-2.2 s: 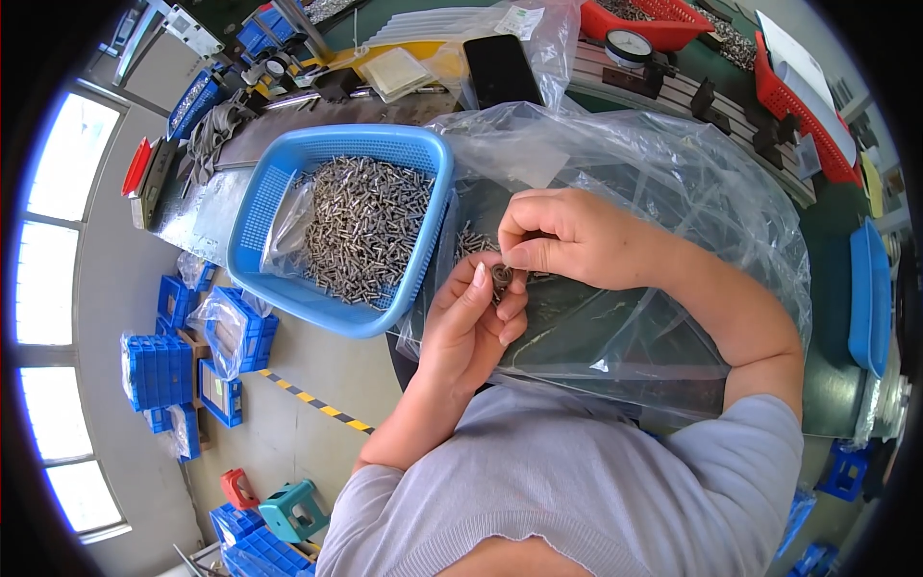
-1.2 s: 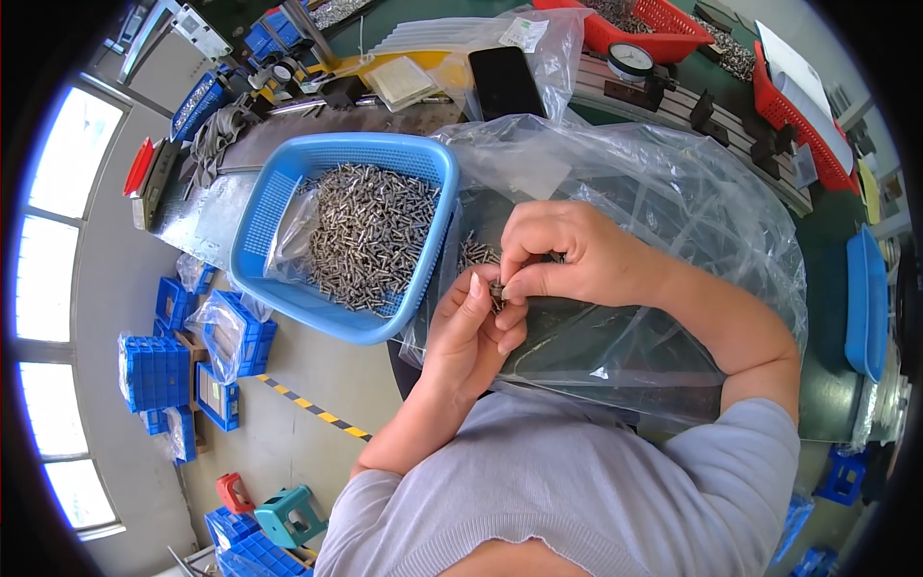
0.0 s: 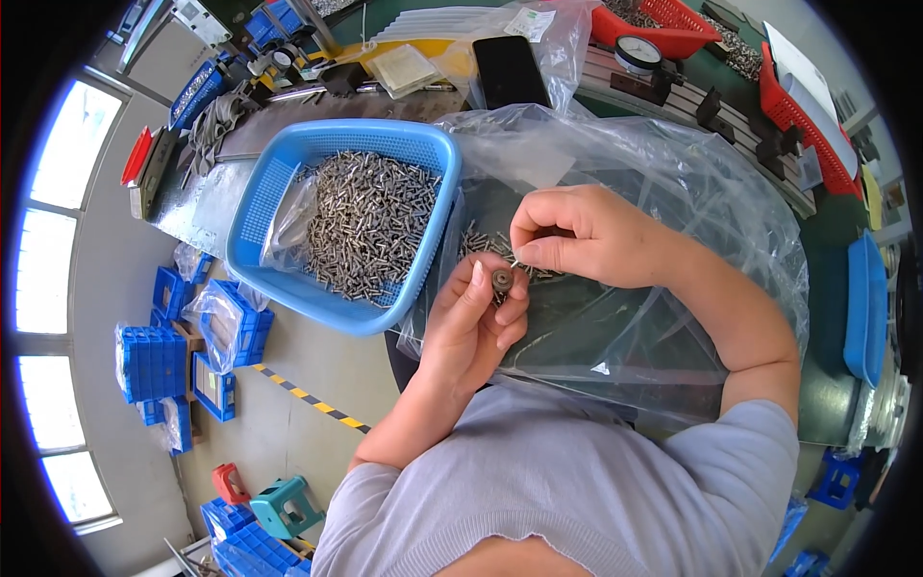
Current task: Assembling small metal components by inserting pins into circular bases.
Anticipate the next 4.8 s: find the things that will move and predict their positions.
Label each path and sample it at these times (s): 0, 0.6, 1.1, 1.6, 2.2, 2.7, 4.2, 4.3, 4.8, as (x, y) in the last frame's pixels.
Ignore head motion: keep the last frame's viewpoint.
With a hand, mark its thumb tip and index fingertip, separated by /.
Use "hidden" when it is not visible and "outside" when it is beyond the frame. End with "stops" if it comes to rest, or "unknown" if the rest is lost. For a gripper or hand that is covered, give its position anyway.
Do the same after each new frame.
small metal pin: hidden hidden hidden hidden hidden hidden (512, 248) (508, 269) (506, 271)
right hand: (531, 255)/(534, 245) (517, 286)/(518, 268) (524, 251)/(517, 241) (532, 233)/(522, 225) (519, 266)/(523, 262) (516, 277)/(520, 266) (522, 243)/(526, 237) (518, 256)/(524, 253) (514, 275)/(516, 263)

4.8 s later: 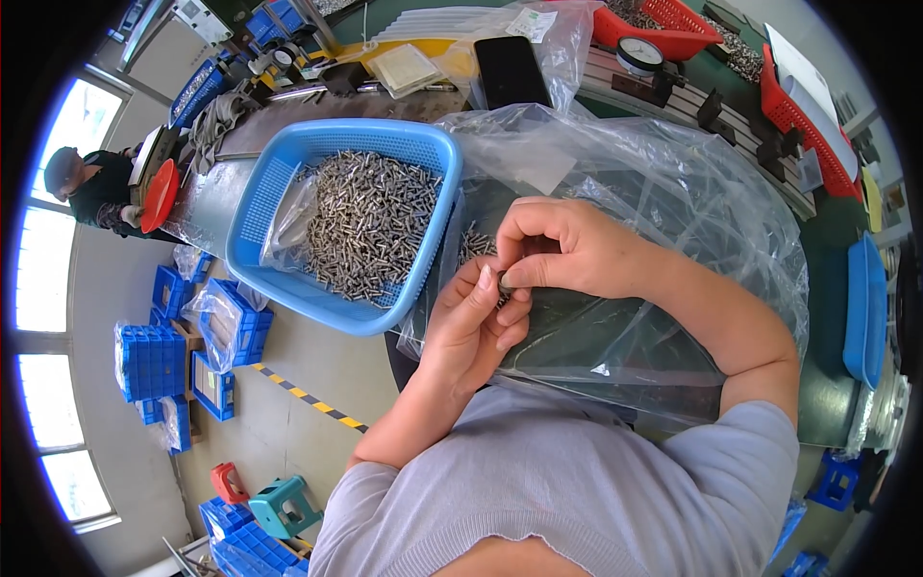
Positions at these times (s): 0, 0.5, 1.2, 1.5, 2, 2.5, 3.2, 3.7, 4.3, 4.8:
small metal pin: hidden hidden hidden hidden (512, 246) (506, 271) hidden hidden hidden hidden
right hand: (514, 276)/(515, 264) (521, 275)/(521, 259) (536, 248)/(532, 237) (538, 236)/(537, 227) (527, 238)/(532, 231) (518, 278)/(517, 263) (531, 232)/(531, 224) (551, 231)/(550, 222) (534, 237)/(522, 219) (530, 229)/(531, 219)

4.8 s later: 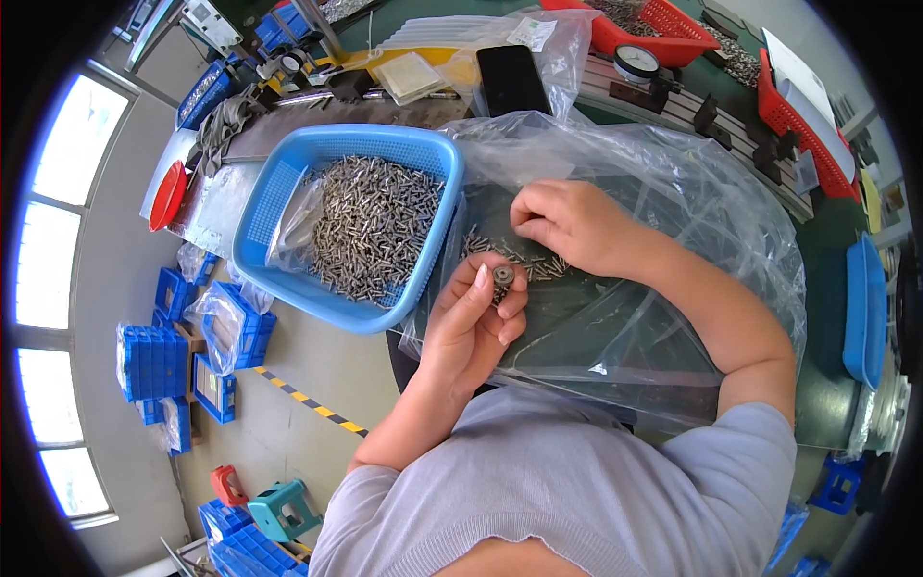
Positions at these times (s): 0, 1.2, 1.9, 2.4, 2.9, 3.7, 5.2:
left hand: (481, 268)/(500, 264) (479, 268)/(506, 266) (464, 270)/(492, 264) (463, 272)/(489, 264) (463, 273)/(490, 265) (465, 274)/(492, 265) (482, 272)/(512, 269)
right hand: (529, 233)/(530, 223) (520, 279)/(516, 264) (523, 264)/(513, 249) (536, 233)/(531, 226) (546, 226)/(530, 217) (538, 217)/(538, 206) (512, 286)/(511, 269)

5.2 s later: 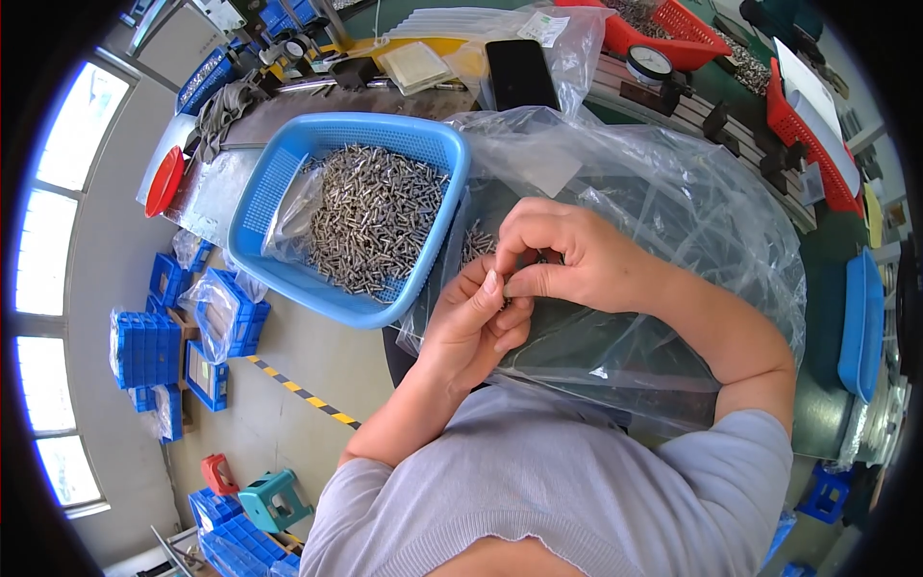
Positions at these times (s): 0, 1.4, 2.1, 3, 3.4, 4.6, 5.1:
right hand: (516, 284)/(516, 267) (543, 218)/(538, 208) (532, 265)/(534, 260) (522, 284)/(520, 264) (523, 284)/(525, 266) (523, 252)/(528, 249) (516, 281)/(519, 267)

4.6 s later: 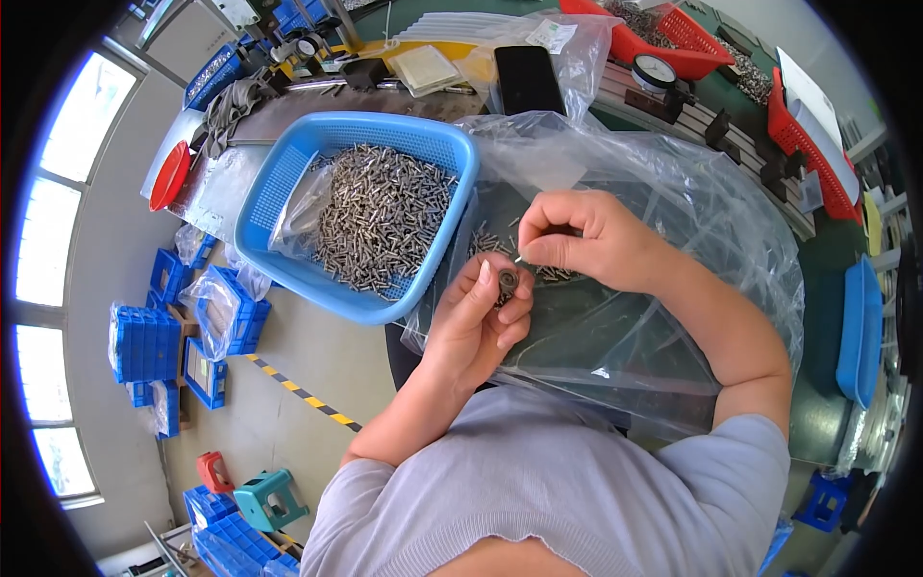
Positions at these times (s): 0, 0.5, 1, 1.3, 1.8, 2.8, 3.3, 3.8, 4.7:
right hand: (530, 252)/(535, 250) (522, 281)/(525, 268) (526, 280)/(530, 261) (540, 222)/(524, 211) (534, 228)/(526, 215) (540, 221)/(540, 209) (532, 268)/(535, 263) (526, 272)/(529, 261) (531, 281)/(528, 266)

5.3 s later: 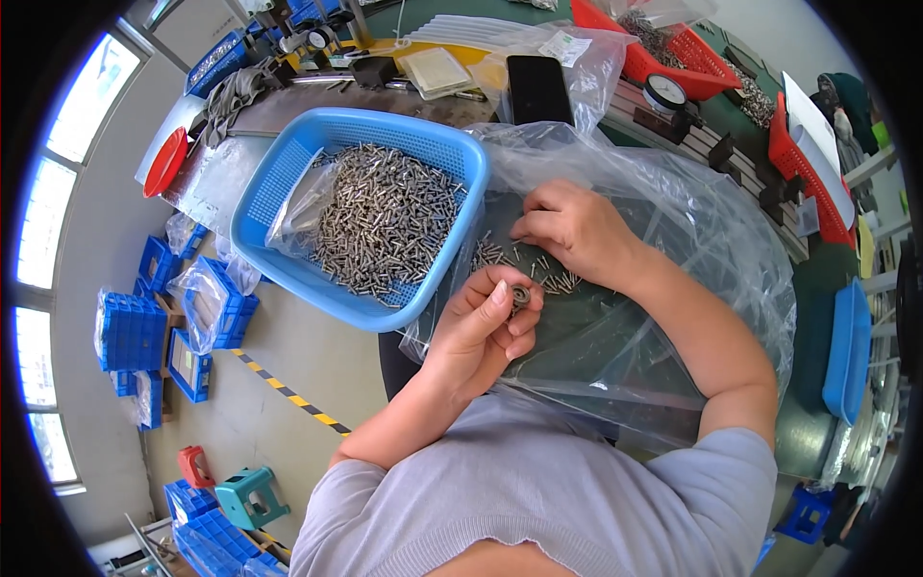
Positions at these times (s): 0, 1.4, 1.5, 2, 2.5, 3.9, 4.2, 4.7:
right hand: (537, 240)/(524, 229) (529, 295)/(528, 276) (528, 291)/(529, 274) (539, 246)/(528, 235) (537, 253)/(533, 244) (534, 291)/(537, 273) (550, 254)/(548, 243) (570, 255)/(564, 245)

